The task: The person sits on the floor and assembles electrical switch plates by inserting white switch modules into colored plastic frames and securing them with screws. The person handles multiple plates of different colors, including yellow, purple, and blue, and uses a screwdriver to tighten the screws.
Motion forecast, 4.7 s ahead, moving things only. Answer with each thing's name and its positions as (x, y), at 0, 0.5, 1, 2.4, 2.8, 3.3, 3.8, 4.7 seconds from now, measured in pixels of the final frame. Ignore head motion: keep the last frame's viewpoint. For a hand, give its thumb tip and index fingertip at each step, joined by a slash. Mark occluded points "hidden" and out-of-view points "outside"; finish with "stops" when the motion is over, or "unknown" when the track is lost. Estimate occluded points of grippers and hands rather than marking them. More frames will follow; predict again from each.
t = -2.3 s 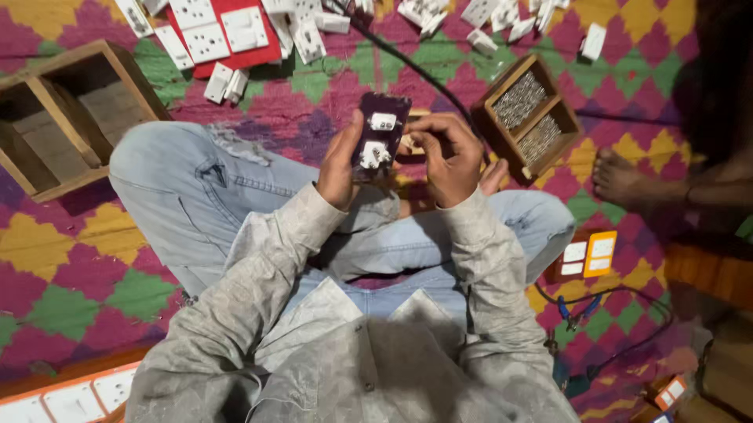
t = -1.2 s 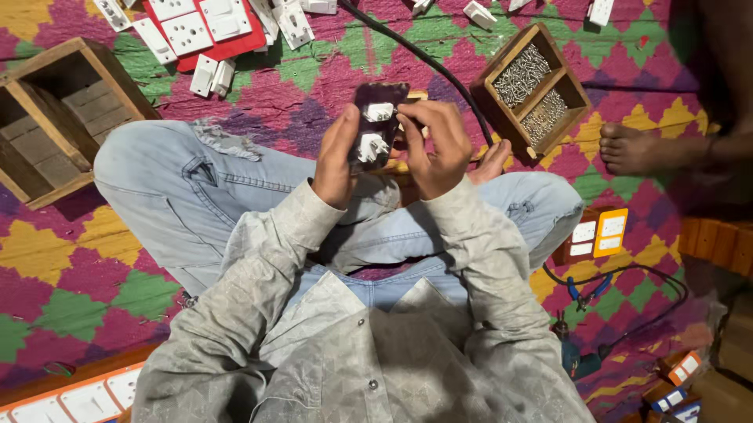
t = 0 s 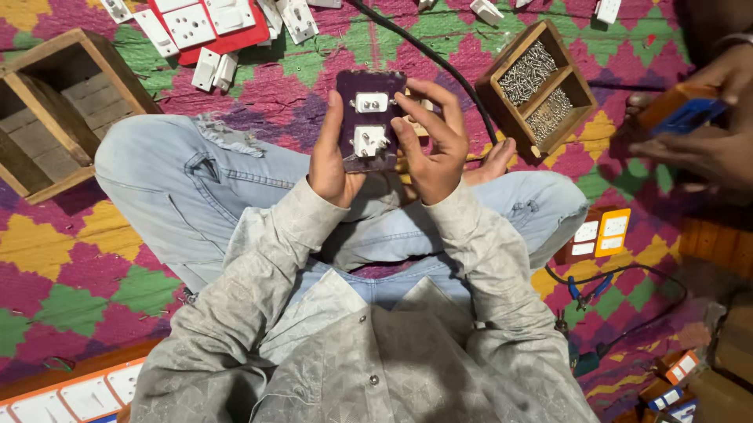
purple switch plate with white modules: (371, 121) (368, 120) (368, 119) (369, 119) (369, 122) (373, 122) (385, 118) (388, 117)
left hand: (329, 97)/(376, 91) (326, 95)/(383, 90) (325, 94)/(385, 91) (326, 92)/(383, 92) (325, 96)/(386, 94) (331, 101)/(381, 96) (386, 129)/(385, 98) (401, 150)/(384, 97)
right hand: (395, 122)/(401, 97) (389, 126)/(403, 107) (386, 130)/(404, 115) (383, 129)/(400, 99) (383, 129)/(408, 116) (387, 132)/(402, 103) (406, 112)/(414, 103) (403, 93)/(397, 81)

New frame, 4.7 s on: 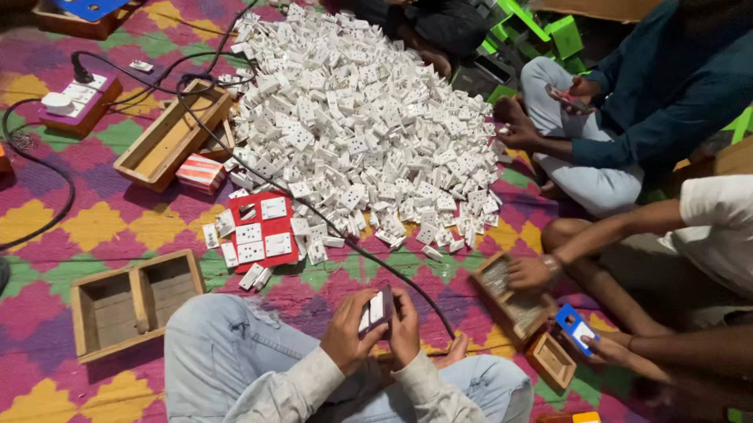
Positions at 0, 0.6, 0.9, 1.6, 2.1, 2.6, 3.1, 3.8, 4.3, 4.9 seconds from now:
purple switch plate with white modules: (375, 311) (375, 312) (374, 308) hidden hidden hidden (336, 275) (348, 275) (377, 271) (360, 294)
right hand: (386, 300)/(382, 293) (381, 319)/(374, 300) (388, 314)/(385, 293) (296, 299)/(295, 271) (243, 292)/(238, 270) (232, 267)/(230, 250) (275, 262)/(273, 251) (367, 273)/(363, 266) (396, 268)/(399, 260) (387, 292)/(391, 282)

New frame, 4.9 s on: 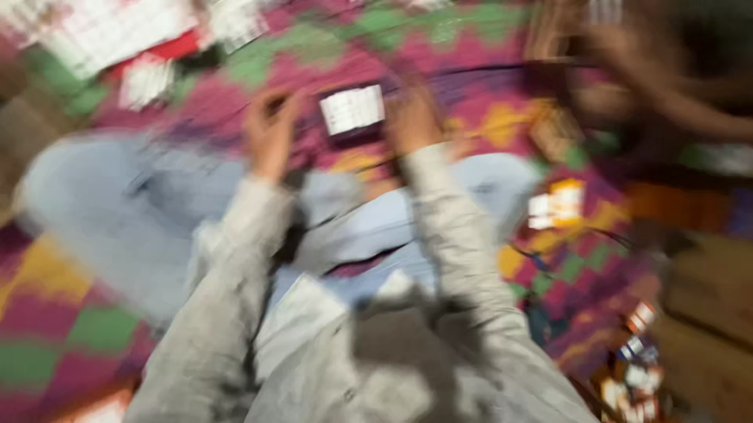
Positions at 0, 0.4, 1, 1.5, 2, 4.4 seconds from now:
purple switch plate with white modules: (353, 109) (346, 90) (333, 99) (342, 87) hidden (599, 173)
small wooden switch box: (356, 134) (355, 123) (345, 126) (360, 118) hidden hidden
blue plastic switch frame: hidden outside hidden hidden hidden (627, 91)
small wooden switch box: hidden outside hidden hidden hidden (597, 83)
left hand: (301, 97)/(292, 89) (362, 115)/(309, 75) (364, 136)/(321, 77) (341, 105)/(305, 63) (299, 80)/(296, 66) (334, 66)/(338, 69)
right hand: (391, 98)/(395, 80) (339, 111)/(373, 56) (340, 106)/(331, 70) (358, 113)/(359, 60) unknown

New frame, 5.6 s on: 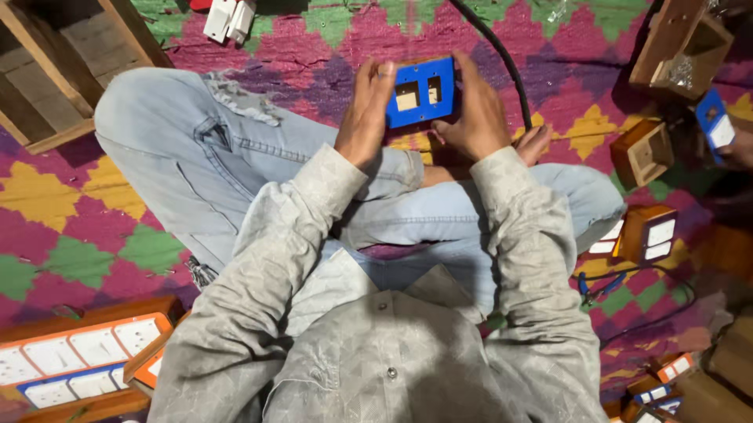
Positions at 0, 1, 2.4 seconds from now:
blue plastic switch frame: (419, 92) (478, 42) (398, 85)
small wooden switch box: (415, 119) (408, 96) (408, 96)
left hand: (386, 72)/(373, 62) (396, 78)/(396, 19) (369, 48)/(398, 61)
right hand: (431, 127)/(460, 51) (507, 56)/(536, 18) outside

